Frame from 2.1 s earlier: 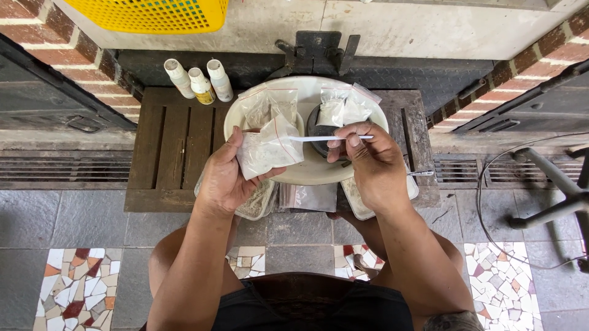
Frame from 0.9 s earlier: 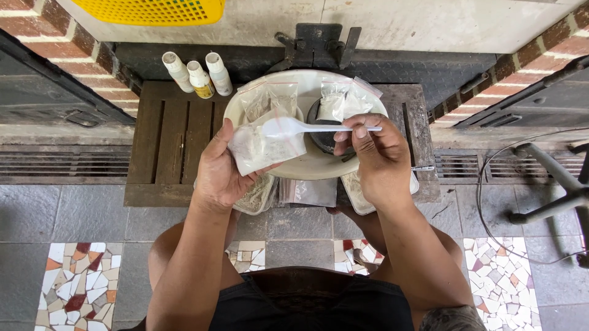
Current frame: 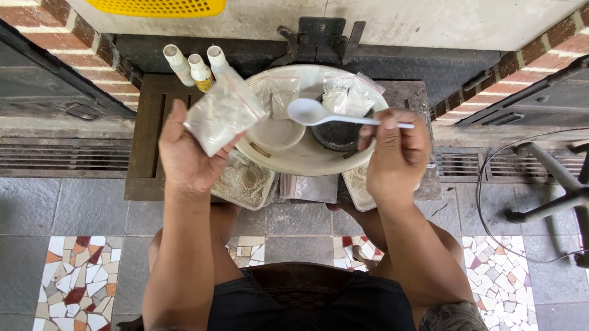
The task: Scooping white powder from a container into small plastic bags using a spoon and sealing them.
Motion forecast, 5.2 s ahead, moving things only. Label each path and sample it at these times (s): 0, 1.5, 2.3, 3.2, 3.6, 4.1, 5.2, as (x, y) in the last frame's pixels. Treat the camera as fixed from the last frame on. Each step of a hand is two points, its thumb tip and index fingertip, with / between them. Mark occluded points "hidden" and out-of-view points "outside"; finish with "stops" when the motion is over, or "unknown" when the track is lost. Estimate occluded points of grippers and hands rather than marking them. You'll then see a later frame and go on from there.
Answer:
small zip bag with powder: (224, 114) (210, 112) (216, 118) (241, 136) (264, 143) (260, 140) (210, 115)
white plastic spoon: (345, 119) (265, 177) (324, 146) (334, 135) (314, 141) (327, 133) (267, 182)
left hand: (174, 99)/(219, 95) (156, 99)/(202, 95) (169, 98)/(211, 103) (195, 109)/(238, 118) (218, 110)/(262, 121) (212, 107)/(258, 119) (157, 100)/(204, 102)
right hand: (394, 119)/(382, 122) (271, 179)/(269, 176) (375, 141)/(360, 141) (380, 135)/(365, 136) (344, 146)/(333, 148) (369, 139)/(354, 139) (269, 183)/(273, 181)

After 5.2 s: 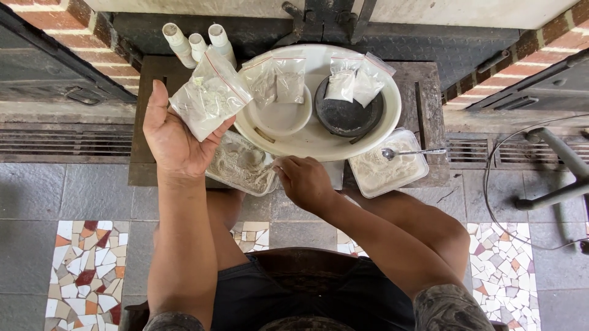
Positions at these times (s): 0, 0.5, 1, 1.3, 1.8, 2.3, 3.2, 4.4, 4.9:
small zip bag with powder: (211, 97) (210, 97) (211, 99) (243, 117) (250, 123) (276, 130) (248, 112) (293, 125) (296, 127)
white plastic spoon: (271, 166) (271, 161) (325, 140) (357, 128) (351, 124) (332, 124) (360, 108) (285, 176) (285, 176)
left hand: (155, 80)/(204, 82) (153, 80)/(203, 82) (159, 78)/(207, 84) (197, 87)/(241, 97) (201, 95)/(244, 103) (230, 97)/(276, 107) (198, 93)/(244, 97) (280, 119)/(280, 115) (281, 120)/(279, 119)
right hand: (273, 168)/(277, 166) (280, 164)/(277, 163) (368, 133)/(359, 135) (412, 133)/(395, 134) (395, 126)/(381, 128) (363, 129)/(349, 131) (410, 122)/(393, 120) (319, 132)/(319, 117) (317, 131)/(326, 118)

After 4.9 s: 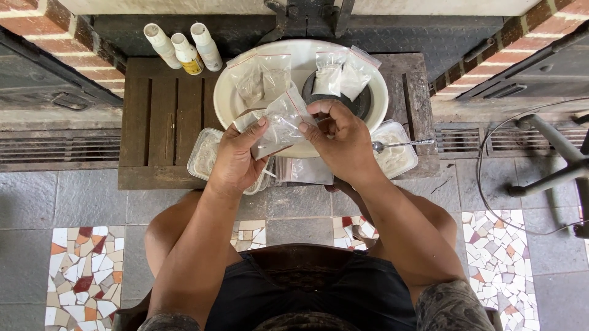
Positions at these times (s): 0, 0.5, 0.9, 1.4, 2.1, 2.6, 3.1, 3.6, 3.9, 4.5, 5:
small zip bag with powder: (282, 123) (289, 124) (303, 122) (302, 135) (297, 139) (284, 117) (282, 113) (275, 109) (280, 111) stops
left hand: (265, 117)/(264, 116) (268, 118)/(275, 120) (287, 130)/(289, 127) (315, 164)/(313, 142) (313, 160)/(312, 144) (299, 135)/(301, 124) (293, 128)/(302, 126) (287, 138)/(283, 124) (289, 137)/(286, 124) (293, 133)/(295, 123) (284, 129)/(287, 120)
right hand: (303, 127)/(311, 114) (311, 116)/(314, 125) (322, 109)/(327, 120) (308, 123)/(313, 126) (305, 126)/(304, 128) (302, 131)/(304, 103) (288, 142)/(299, 118) (292, 138)/(299, 123) (287, 137)/(295, 123) stops

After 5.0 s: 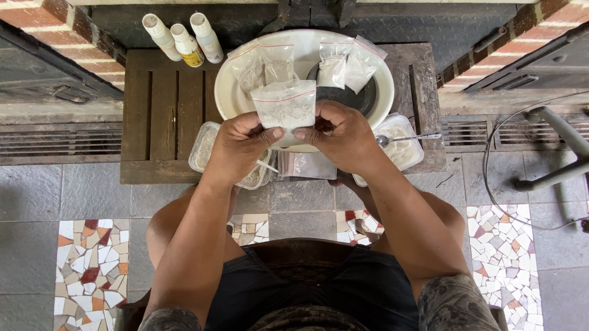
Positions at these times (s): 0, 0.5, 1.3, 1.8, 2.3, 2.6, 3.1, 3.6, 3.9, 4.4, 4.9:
left hand: (286, 125)/(289, 115) (288, 128)/(292, 119) (288, 126)/(291, 118) (289, 130)/(290, 116) (294, 129)/(294, 119) (282, 126)/(286, 127) (294, 130)/(295, 118) (292, 130)/(294, 117) (292, 131)/(294, 118) (292, 142)/(288, 124) (288, 140)/(283, 124)

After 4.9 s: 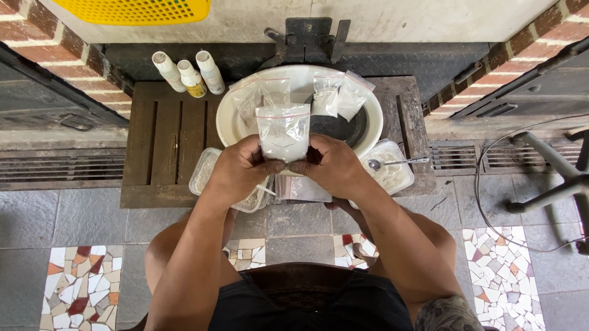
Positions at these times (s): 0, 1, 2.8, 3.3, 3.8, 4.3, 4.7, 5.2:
small zip bag with powder: (283, 133) (286, 118) (277, 113) (263, 118) stops
empty clear zip bag: hidden (304, 190) (304, 190) (304, 190) (304, 190) (304, 190) (304, 192) (326, 176)
left hand: (285, 166)/(281, 150) (268, 142)/(267, 132) (195, 110)/(259, 104) (304, 213)/(304, 221) (285, 225)/(280, 196) (290, 227)/(285, 200) (297, 223)/(292, 197) (313, 198)/(303, 188)
right hand: (287, 164)/(294, 148) (291, 144)/(294, 139) (265, 128)/(267, 101) (307, 203)/(304, 190) (308, 199)/(308, 201) (309, 194)/(312, 196) (315, 185)/(316, 184) (341, 170)/(343, 170)

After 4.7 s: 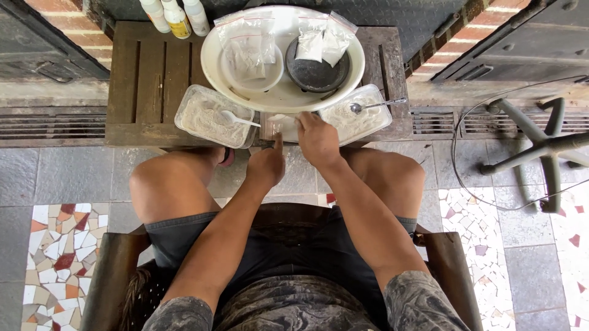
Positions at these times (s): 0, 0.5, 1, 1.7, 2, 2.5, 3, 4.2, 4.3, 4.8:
empty clear zip bag: (287, 126) (307, 94) (303, 81) (303, 85) (300, 96) (290, 102) (293, 105) (305, 118) (310, 120) (320, 121)
left hand: (281, 160)/(276, 137) (295, 119)/(286, 111) (283, 86)/(285, 94) (290, 90)/(294, 86) (300, 104)/(299, 91) (300, 128)/(296, 88) (296, 124)/(297, 86) (312, 130)/(301, 112) (316, 130)/(306, 112) (323, 134)/(316, 115)
right hand: (298, 123)/(299, 122) (322, 94)/(323, 95) (314, 81)/(317, 60) (307, 88)/(304, 84) (306, 91)/(307, 94) (303, 111)/(296, 111) (301, 127)/(286, 111) (407, 77)/(410, 78) (403, 88)/(426, 88) (385, 86)/(379, 88)

